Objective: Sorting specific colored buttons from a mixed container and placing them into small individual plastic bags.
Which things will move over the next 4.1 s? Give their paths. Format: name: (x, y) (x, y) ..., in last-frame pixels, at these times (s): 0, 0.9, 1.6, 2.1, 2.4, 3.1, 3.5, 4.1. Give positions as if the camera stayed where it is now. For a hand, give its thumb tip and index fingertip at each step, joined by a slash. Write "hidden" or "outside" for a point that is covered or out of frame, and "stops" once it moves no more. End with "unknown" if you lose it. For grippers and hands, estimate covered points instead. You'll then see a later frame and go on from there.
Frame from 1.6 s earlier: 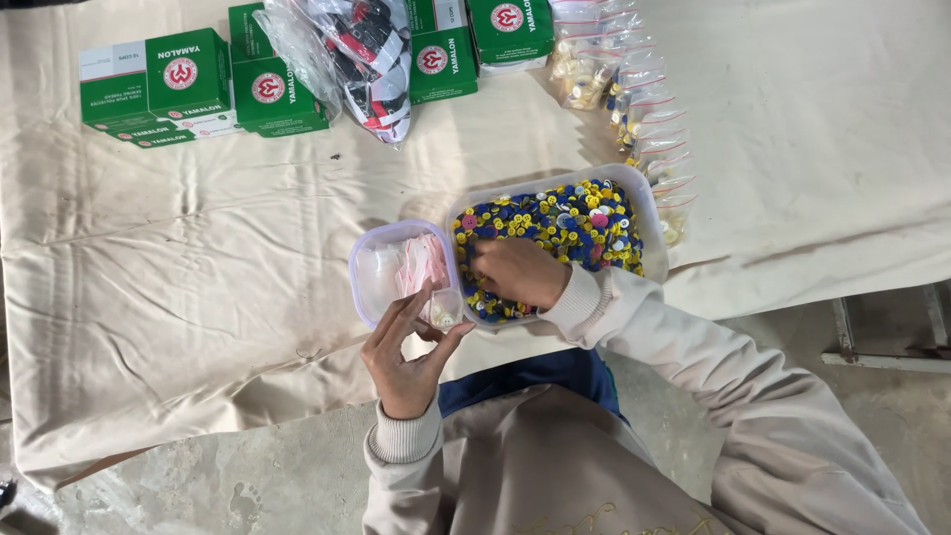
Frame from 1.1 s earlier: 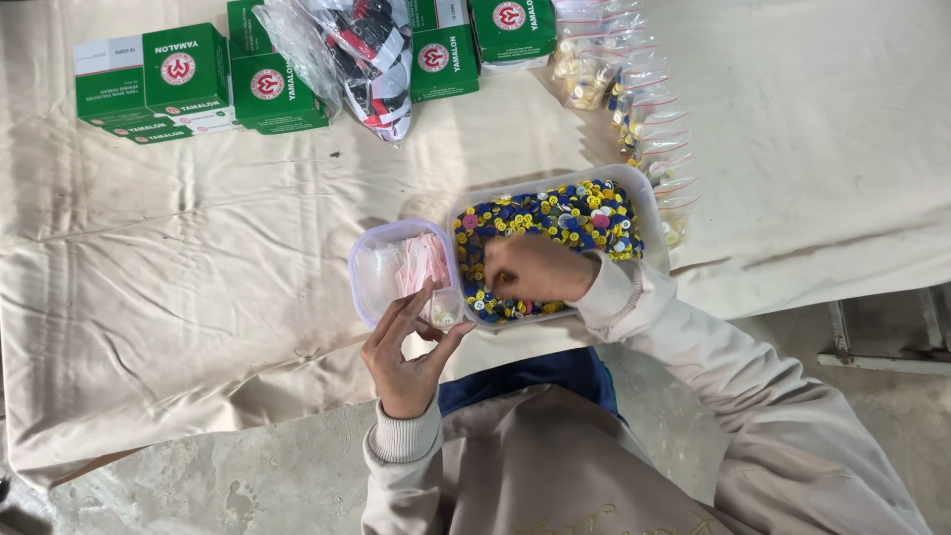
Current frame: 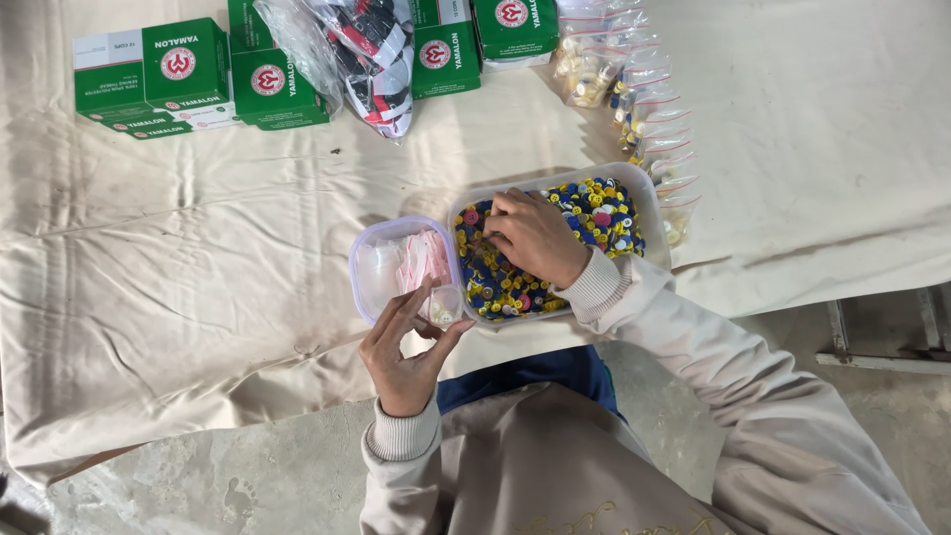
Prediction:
small clear zip bag: (443, 306) (452, 303) (465, 298) (459, 299) (458, 296) (469, 300) (461, 299) (469, 298)
left hand: (469, 318)/(428, 278) (478, 316)/(437, 277) (490, 309)/(453, 274) (481, 312)/(444, 276) (479, 312)/(442, 273) (489, 312)/(455, 276) stops
right hand: (490, 237)/(494, 238) (493, 237)/(494, 223) (494, 225)/(495, 225) (494, 229)/(500, 232) (503, 221)/(500, 208) (509, 211)/(509, 208) (525, 233)/(517, 226) (500, 267)/(497, 250)

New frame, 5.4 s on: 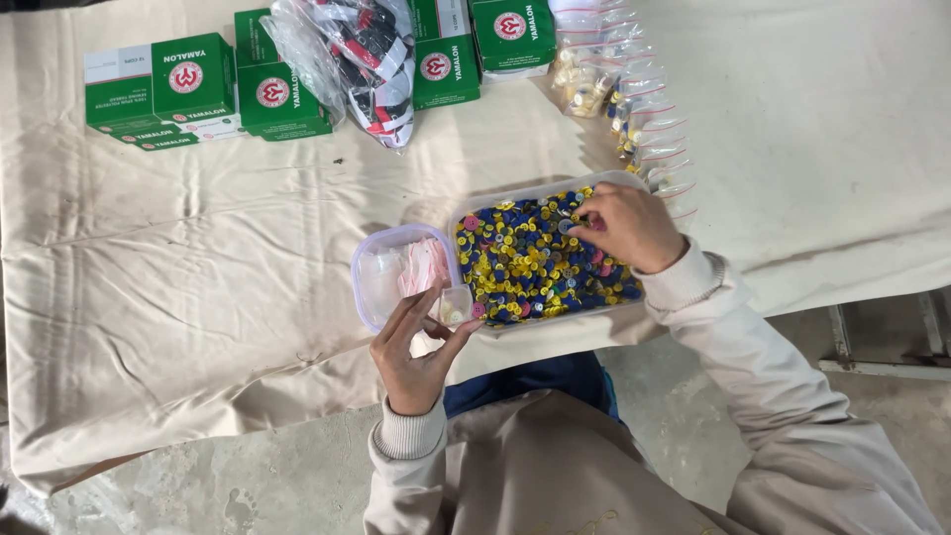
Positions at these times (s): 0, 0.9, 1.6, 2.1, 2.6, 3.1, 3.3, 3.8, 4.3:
small clear zip bag: (453, 306) (475, 299) (441, 307) stops
white button: (566, 227) (521, 280) hidden hidden hidden hidden hidden hidden hidden
left hand: (475, 320)/(438, 284) (495, 315)/(460, 272) (462, 317)/(424, 282) stops
right hand: (576, 230)/(580, 223) (529, 281)/(532, 274) (509, 269)/(499, 267) (552, 266)/(546, 266) (475, 268)/(477, 275) (515, 229)/(516, 231) (510, 247)/(507, 243) (511, 239)/(506, 239) (512, 247)/(512, 246)

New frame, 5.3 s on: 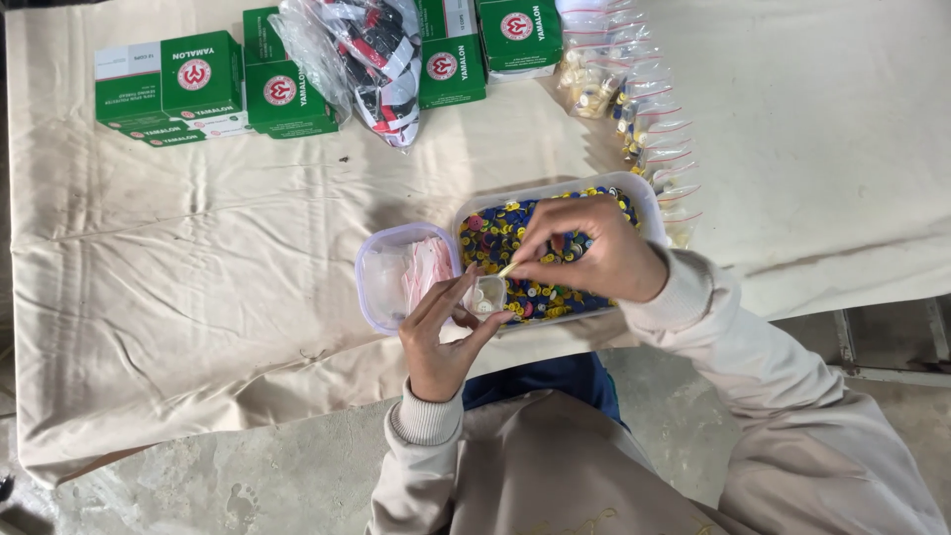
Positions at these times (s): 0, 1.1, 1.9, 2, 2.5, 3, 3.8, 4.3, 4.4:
small clear zip bag: (486, 296) (454, 300) (458, 301) (464, 300) (444, 308) (434, 309) (440, 308) (470, 301) (462, 304)
white button: hidden hidden hidden hidden hidden hidden (476, 276) (475, 301) hidden
left hand: (506, 310)/(474, 272) (475, 313)/(438, 278) (480, 314)/(441, 277) (486, 312)/(447, 273) (467, 316)/(429, 283) (458, 319)/(416, 285) (463, 319)/(421, 284) (493, 313)/(459, 277) (486, 316)/(447, 279)
right hand: (510, 270)/(511, 264) (496, 251)/(504, 250) (495, 234)/(496, 232) (495, 242)/(495, 239) (477, 237)/(474, 240) (512, 276)/(508, 280) (478, 284)/(476, 270) (484, 311)/(459, 270) (476, 279)/(469, 259)

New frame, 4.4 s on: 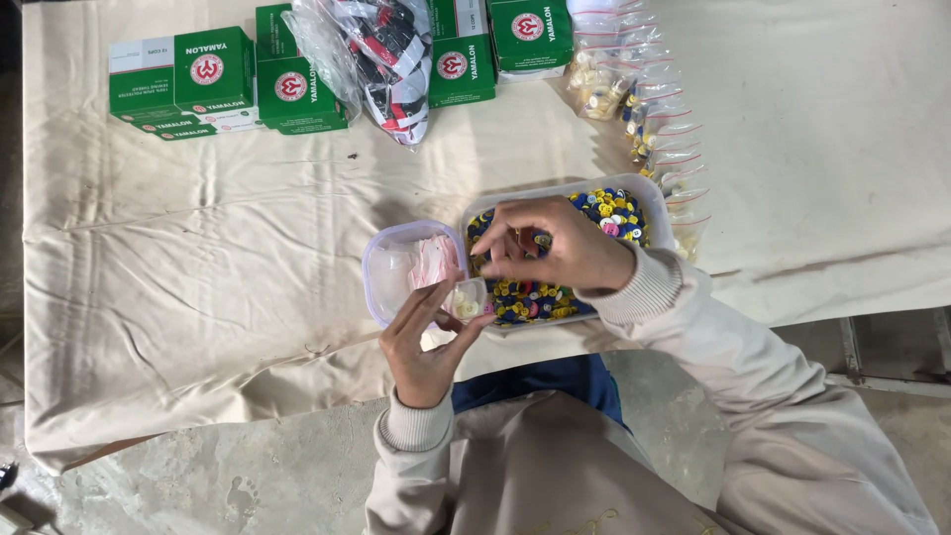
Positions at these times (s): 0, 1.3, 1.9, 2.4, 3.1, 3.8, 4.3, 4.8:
small clear zip bag: (468, 300) (466, 295) (452, 301) (447, 301) (447, 302) (480, 293) (448, 294) (423, 320)
left hand: (491, 313)/(454, 275) (487, 307)/(450, 270) (474, 311)/(434, 276) (468, 311)/(428, 276) (469, 313)/(429, 278) (498, 306)/(465, 267) (471, 307)/(432, 270) (382, 335)/(403, 272)
right hand: (482, 276)/(476, 256) (502, 262)/(502, 246) (495, 246)/(476, 237) (525, 314)/(496, 310) (496, 227)/(499, 235) (506, 259)/(502, 253) (498, 238)/(497, 245) (480, 269)/(487, 257)

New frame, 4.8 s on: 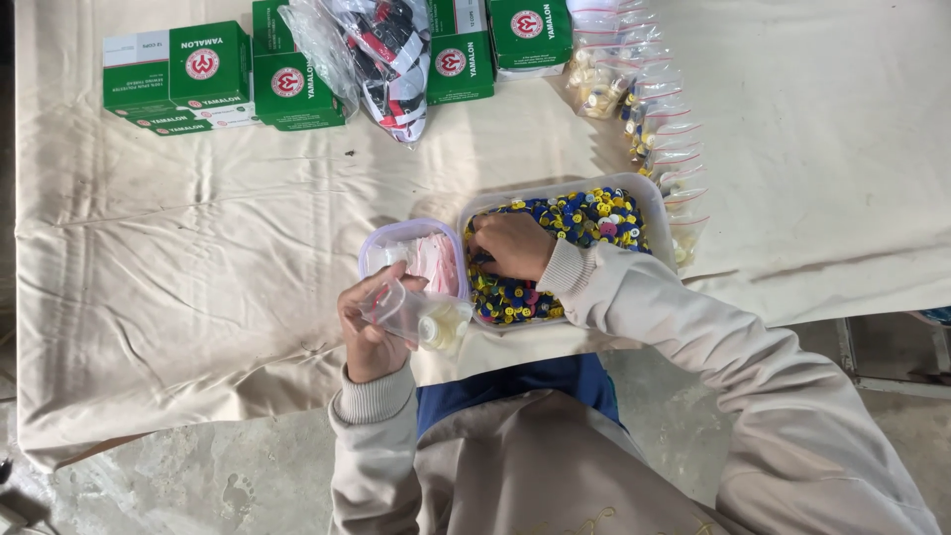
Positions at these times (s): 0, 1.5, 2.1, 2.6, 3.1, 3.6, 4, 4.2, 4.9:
small clear zip bag: (421, 317) (442, 295) (475, 266) (434, 273) (435, 277) (435, 272) (474, 266) (478, 272) (459, 270)
left hand: (380, 331)/(401, 268) (467, 308)/(430, 259) (501, 282)/(462, 237) (459, 289)/(415, 246) (462, 294)/(419, 251) (466, 290)/(421, 240) (484, 282)/(464, 232) (474, 284)/(473, 225) (481, 290)/(448, 233)
right hand: (479, 267)/(486, 255) (497, 233)/(494, 228) (514, 232)/(518, 222) (512, 253)/(486, 235) (499, 218)/(498, 223) (505, 207)/(504, 205) (491, 242)/(481, 237) (504, 219)/(483, 216) (505, 223)/(499, 222)

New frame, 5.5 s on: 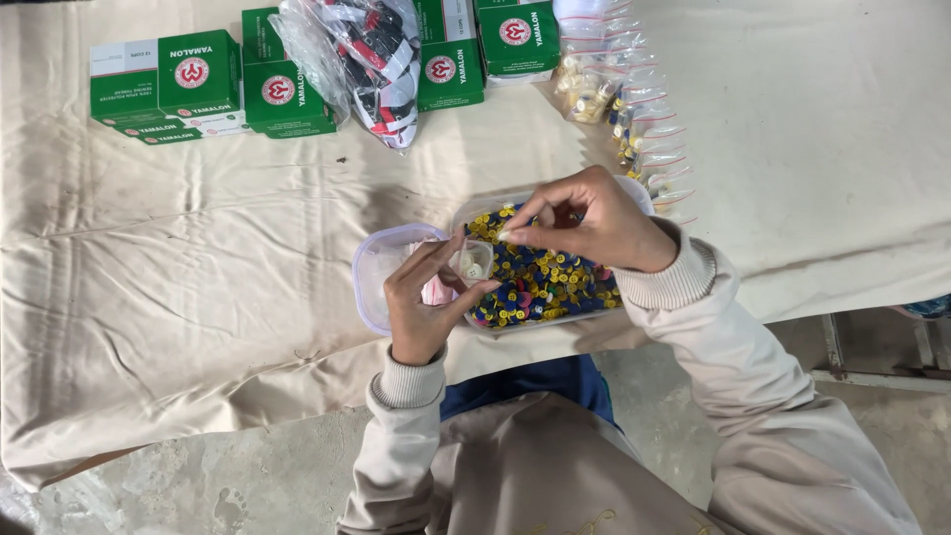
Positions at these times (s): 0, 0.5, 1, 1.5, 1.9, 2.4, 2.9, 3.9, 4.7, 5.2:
small clear zip bag: (473, 262) (502, 234) (517, 246) (543, 245) (553, 245) (562, 211) (583, 220) (601, 106) (592, 108) (592, 108)
pale yellow button: hidden hidden (570, 253) (538, 254) hidden hidden hidden hidden hidden hidden
left hand: (496, 281)/(461, 231) (529, 253)/(489, 198) (538, 267)/(505, 213) (562, 266)/(530, 217) (531, 223)/(536, 192) (592, 226)/(580, 220) (585, 213)/(598, 194) (403, 278)/(415, 258) (421, 281)/(406, 277) (404, 296)/(403, 291)
right hand: (513, 238)/(507, 230) (555, 222)/(547, 209) (573, 254)/(579, 245) (572, 277)/(555, 243) (582, 238)/(581, 227) (581, 206)/(576, 197) (585, 173)/(596, 164) (614, 91)/(610, 91) (599, 102)/(597, 80) (571, 286)/(563, 270)

